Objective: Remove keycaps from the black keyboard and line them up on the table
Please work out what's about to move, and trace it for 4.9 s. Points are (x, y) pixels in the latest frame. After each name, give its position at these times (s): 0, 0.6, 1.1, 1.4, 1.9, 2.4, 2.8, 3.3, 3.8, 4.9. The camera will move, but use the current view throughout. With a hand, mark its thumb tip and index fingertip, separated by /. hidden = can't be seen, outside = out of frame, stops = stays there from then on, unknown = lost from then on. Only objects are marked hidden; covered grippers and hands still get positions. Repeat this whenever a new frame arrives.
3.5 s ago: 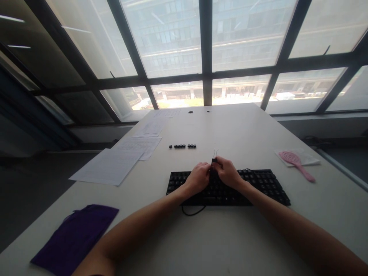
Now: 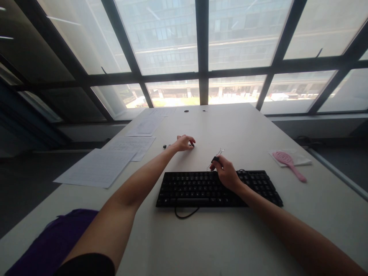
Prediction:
black keycap: hidden hidden hidden hidden hidden (215, 168) (215, 169) (208, 160) (198, 145) (198, 146)
left hand: (193, 147)/(195, 144) (206, 162)/(211, 160) (211, 173)/(215, 175) (218, 175)/(217, 173) (215, 171)/(217, 168) (213, 170)/(219, 167) (213, 171)/(219, 168) (208, 162)/(210, 159) (200, 148)/(201, 146) (197, 148)/(198, 142)

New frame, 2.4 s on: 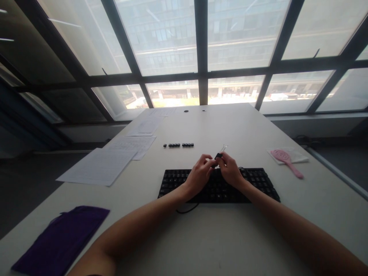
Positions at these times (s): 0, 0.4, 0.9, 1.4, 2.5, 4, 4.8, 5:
wire keycap puller with black handle: (219, 156) (219, 156) (221, 154) (219, 155) (219, 155) (223, 160) (226, 156) (225, 157)
black keycap: (214, 164) (214, 165) (207, 156) (198, 144) stops
left hand: (212, 167)/(218, 164) (212, 168)/(218, 165) (208, 159)/(209, 157) (199, 146)/(200, 144) (197, 146)/(198, 141) (220, 171)/(221, 169) (219, 168)/(222, 161) (218, 168)/(220, 163)

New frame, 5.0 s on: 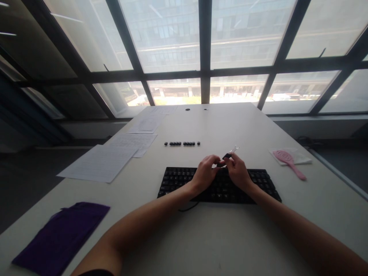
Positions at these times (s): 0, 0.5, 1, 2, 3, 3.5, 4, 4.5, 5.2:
wire keycap puller with black handle: (227, 156) (227, 156) (230, 154) (234, 151) (232, 152) stops
black keycap: (220, 164) (222, 165) (222, 159) (206, 129) (210, 138) (203, 142) stops
left hand: (220, 167)/(222, 163) (220, 167)/(225, 165) (217, 154)/(217, 155) (210, 126)/(208, 124) (211, 142)/(214, 141) (202, 143)/(206, 138) stops
right hand: (224, 158)/(224, 159) (225, 158)/(225, 162) (227, 156)/(226, 160) (231, 151)/(230, 157) (230, 152)/(229, 158) stops

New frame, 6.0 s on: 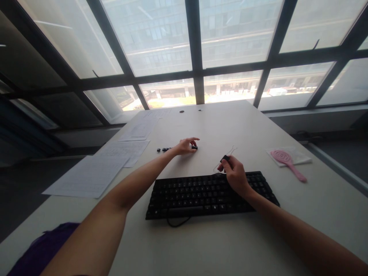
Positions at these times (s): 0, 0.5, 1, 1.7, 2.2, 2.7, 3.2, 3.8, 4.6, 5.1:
wire keycap puller with black handle: (225, 159) (223, 159) (218, 162) (218, 166) (221, 164) (221, 162) (222, 161) stops
black keycap: hidden hidden hidden hidden (214, 175) (216, 173) (215, 173) (203, 148) (199, 147) (199, 149)
left hand: (195, 150)/(199, 140) (207, 175)/(216, 168) (202, 179)/(210, 172) (215, 179)/(216, 177) (216, 176)/(219, 171) (213, 175)/(219, 171) (216, 176)/(219, 172) (204, 151)/(205, 148) (199, 150)/(198, 146) (210, 168)/(218, 169)
right hand: (222, 159)/(222, 165) (221, 158)/(220, 163) (216, 165)/(215, 169) (217, 169)/(217, 174) (219, 166)/(219, 170) (219, 164)/(220, 169) (220, 163)/(220, 168) stops

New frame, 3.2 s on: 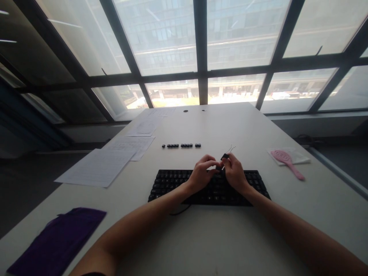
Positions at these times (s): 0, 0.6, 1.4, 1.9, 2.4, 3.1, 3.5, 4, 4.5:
wire keycap puller with black handle: (225, 156) (224, 156) (224, 157) (227, 157) (220, 165) (228, 158) (226, 157) (230, 155) (229, 155)
black keycap: (219, 166) (206, 145) (202, 144) stops
black keycap: hidden hidden hidden hidden hidden (221, 168) (221, 166) (219, 164) (210, 146)
left hand: (219, 170)/(221, 167) (207, 148)/(208, 145) (202, 148)/(202, 144) (213, 164)/(220, 165) (218, 172)/(221, 173) (222, 170)/(224, 167) (220, 169)/(225, 164) (219, 165)/(221, 164) (210, 148)/(211, 147)
right hand: (223, 158)/(223, 163) (223, 158)/(222, 163) (222, 158)/(221, 164) (224, 158)/(223, 162) (221, 167)/(222, 172) (225, 159)/(225, 164) (224, 159)/(224, 163) (228, 156)/(227, 161) (227, 156)/(227, 161)

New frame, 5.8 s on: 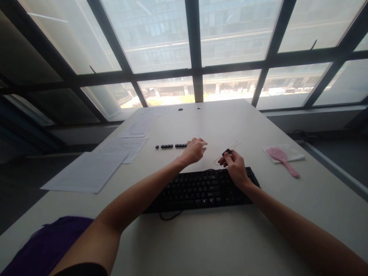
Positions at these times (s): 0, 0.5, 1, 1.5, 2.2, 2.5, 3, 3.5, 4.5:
wire keycap puller with black handle: (227, 153) (222, 160) (225, 160) (231, 159) (230, 158) (232, 157) (231, 156) (231, 156) (228, 162)
black keycap: hidden hidden hidden (221, 168) (223, 167) (223, 167) (207, 144) stops
left hand: (205, 148)/(208, 146) (214, 171)/(222, 171) (223, 172)/(222, 170) (223, 169)/(225, 164) (221, 170)/(227, 168) (222, 168)/(224, 166) (208, 147)/(210, 143) (206, 146)/(207, 140) (217, 173)/(221, 174)
right hand: (225, 151)/(224, 157) (220, 162)/(222, 167) (224, 162)/(224, 166) (228, 160)/(227, 163) (227, 161)/(227, 165) (229, 157)/(229, 162) (229, 157)/(228, 162) (229, 156)/(228, 162) (227, 164)/(227, 169)

